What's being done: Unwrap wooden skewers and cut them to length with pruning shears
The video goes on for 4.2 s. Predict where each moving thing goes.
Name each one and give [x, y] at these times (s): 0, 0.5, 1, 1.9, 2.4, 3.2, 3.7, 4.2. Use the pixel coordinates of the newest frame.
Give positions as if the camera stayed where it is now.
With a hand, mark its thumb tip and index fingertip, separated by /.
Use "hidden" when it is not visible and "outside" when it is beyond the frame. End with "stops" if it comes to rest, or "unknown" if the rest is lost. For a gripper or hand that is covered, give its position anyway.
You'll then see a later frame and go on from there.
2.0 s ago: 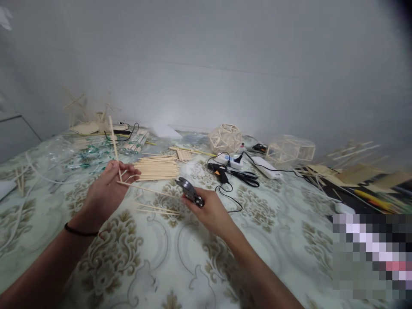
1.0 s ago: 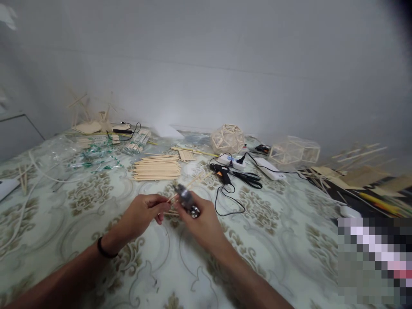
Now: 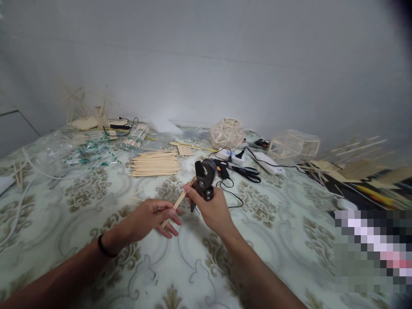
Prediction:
black pruning shears: [205, 179] [221, 176] [230, 177] [210, 186] stops
small bunch of wooden skewers: [180, 201] [183, 195] [184, 189] [179, 195] [176, 193] stops
left hand: [179, 210]/[180, 217] [177, 207]/[176, 215] [171, 202]/[173, 210] [166, 201]/[167, 209] [165, 197]/[168, 202] stops
right hand: [184, 184]/[188, 196] [194, 181]/[194, 191] [206, 178]/[202, 183] [213, 187]/[208, 179] stops

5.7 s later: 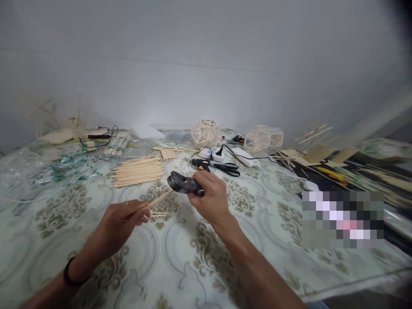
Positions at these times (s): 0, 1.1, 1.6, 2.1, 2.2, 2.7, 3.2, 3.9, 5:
black pruning shears: [185, 185] [207, 180] [171, 203] [165, 198] [160, 205] [166, 198] [197, 174] [200, 176] [183, 189]
small bunch of wooden skewers: [158, 200] [158, 202] [150, 190] [136, 192] [134, 188] [135, 188] [151, 194] [159, 202] [156, 203]
single wooden skewer: [154, 213] [154, 213] [154, 213] [154, 213] [154, 213] [139, 207] [147, 194] hidden hidden
left hand: [147, 208]/[150, 216] [151, 211]/[155, 224] [144, 199]/[147, 206] [132, 196]/[131, 204] [129, 194]/[127, 202] [133, 194]/[132, 201] [145, 203]/[145, 211] [153, 211]/[153, 223] [148, 210]/[155, 214]
right hand: [193, 186]/[192, 189] [188, 182]/[197, 195] [170, 208]/[178, 212] [166, 208]/[169, 208] [164, 214]/[167, 212] [170, 205]/[171, 206] [178, 182]/[179, 182] [176, 187]/[175, 180] [190, 191]/[181, 183]

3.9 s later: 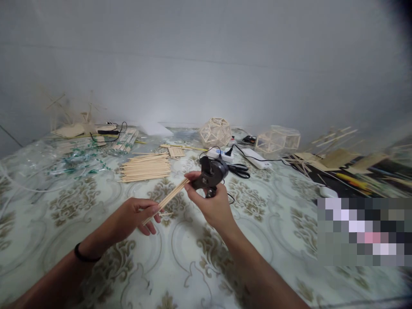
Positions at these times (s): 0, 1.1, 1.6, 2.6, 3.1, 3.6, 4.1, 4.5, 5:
black pruning shears: [210, 175] [192, 187] [191, 191] [208, 173] [165, 205] [186, 183] [205, 170] [208, 173] [210, 174]
small bunch of wooden skewers: [167, 199] [164, 199] [162, 200] [158, 188] [142, 172] [152, 188] [164, 191] [163, 200] [168, 201]
single wooden skewer: [148, 214] [148, 214] [148, 214] [148, 214] [148, 214] [164, 203] [166, 195] hidden hidden
left hand: [161, 207]/[159, 219] [156, 206]/[162, 210] [157, 207]/[158, 214] [155, 199]/[157, 208] [140, 184]/[138, 189] [146, 200]/[146, 203] [157, 204]/[158, 209] [158, 210]/[161, 212] [163, 213]/[164, 219]
right hand: [185, 184]/[184, 178] [199, 190]/[191, 181] [203, 187]/[196, 187] [201, 180]/[209, 191] [172, 215]/[172, 212] [179, 197]/[180, 197] [185, 177]/[188, 181] [183, 180]/[188, 182] [182, 181]/[186, 187]

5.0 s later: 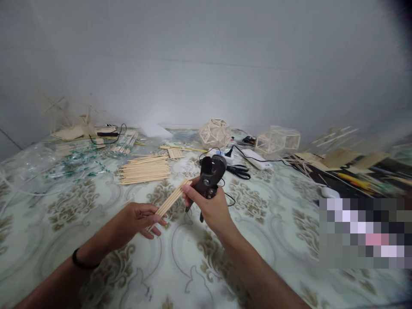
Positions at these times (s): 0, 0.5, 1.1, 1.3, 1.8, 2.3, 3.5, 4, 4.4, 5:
black pruning shears: [210, 177] [211, 177] [194, 182] [197, 179] [189, 188] [207, 177] [214, 180] [214, 179] [201, 191] [197, 193]
small bunch of wooden skewers: [168, 204] [168, 203] [139, 173] [146, 176] [167, 196] [165, 194] [175, 204] [173, 201] [170, 203] [171, 210]
left hand: [163, 216]/[164, 223] [162, 215]/[163, 222] [143, 186]/[147, 190] [148, 191]/[152, 197] [167, 211]/[172, 215] [164, 209]/[168, 215] [172, 221]/[175, 228] [164, 214]/[169, 219] [161, 215]/[165, 215] [171, 223]/[170, 233]
right hand: [182, 184]/[186, 190] [183, 186]/[184, 191] [182, 187]/[182, 191] [178, 188]/[177, 188] [167, 197]/[169, 201] [185, 182]/[182, 188] [183, 186]/[184, 190] [205, 180]/[204, 178] [202, 190]/[196, 181] [173, 201]/[175, 207]

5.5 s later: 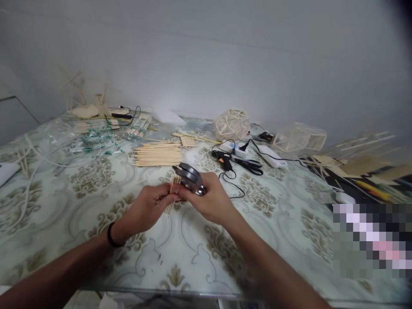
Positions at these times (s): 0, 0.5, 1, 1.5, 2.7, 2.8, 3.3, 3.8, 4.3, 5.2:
black pruning shears: [190, 179] [194, 172] [182, 180] [183, 181] [183, 180] [184, 180] [186, 179] [188, 173] [183, 180] [195, 155]
left hand: [176, 194]/[178, 202] [179, 195]/[189, 201] [177, 194]/[185, 197] [178, 194]/[186, 197] [176, 194]/[187, 197] [177, 194]/[187, 196] [178, 193]/[187, 199] stops
right hand: [173, 187]/[179, 196] [202, 173]/[190, 167] [195, 176]/[183, 170] [197, 175]/[187, 172] [200, 176]/[192, 174] [200, 175]/[193, 174] [198, 170]/[198, 175] [199, 172]/[194, 168] [197, 177]/[192, 174] [174, 172]/[175, 175]

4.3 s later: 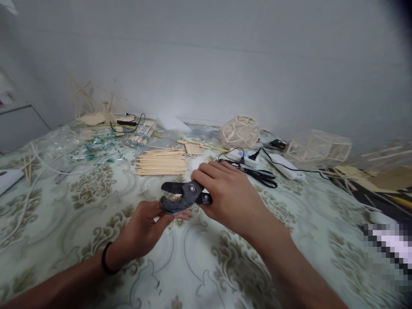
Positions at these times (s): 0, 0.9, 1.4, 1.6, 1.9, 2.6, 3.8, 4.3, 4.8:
black pruning shears: [185, 194] [199, 168] [192, 172] [192, 172] [207, 160] [214, 156] [217, 156] [214, 156] [209, 159]
small bunch of wooden skewers: [174, 200] [172, 217] [174, 224] [175, 223] [179, 211] [184, 201] [184, 198] [183, 199] [180, 203]
left hand: [178, 210]/[189, 218] [178, 207]/[188, 218] [182, 208]/[189, 221] [184, 209]/[190, 221] [184, 212]/[191, 223] [191, 218]/[191, 228] [190, 216]/[190, 233] [188, 213]/[188, 227] [188, 215]/[189, 225]
right hand: [202, 191]/[196, 188] [174, 188]/[177, 189] [170, 189]/[181, 199] [170, 189]/[183, 199] [182, 174]/[190, 180] [189, 166]/[193, 173] [188, 169]/[193, 175] [188, 169]/[194, 175] [183, 173]/[191, 179]

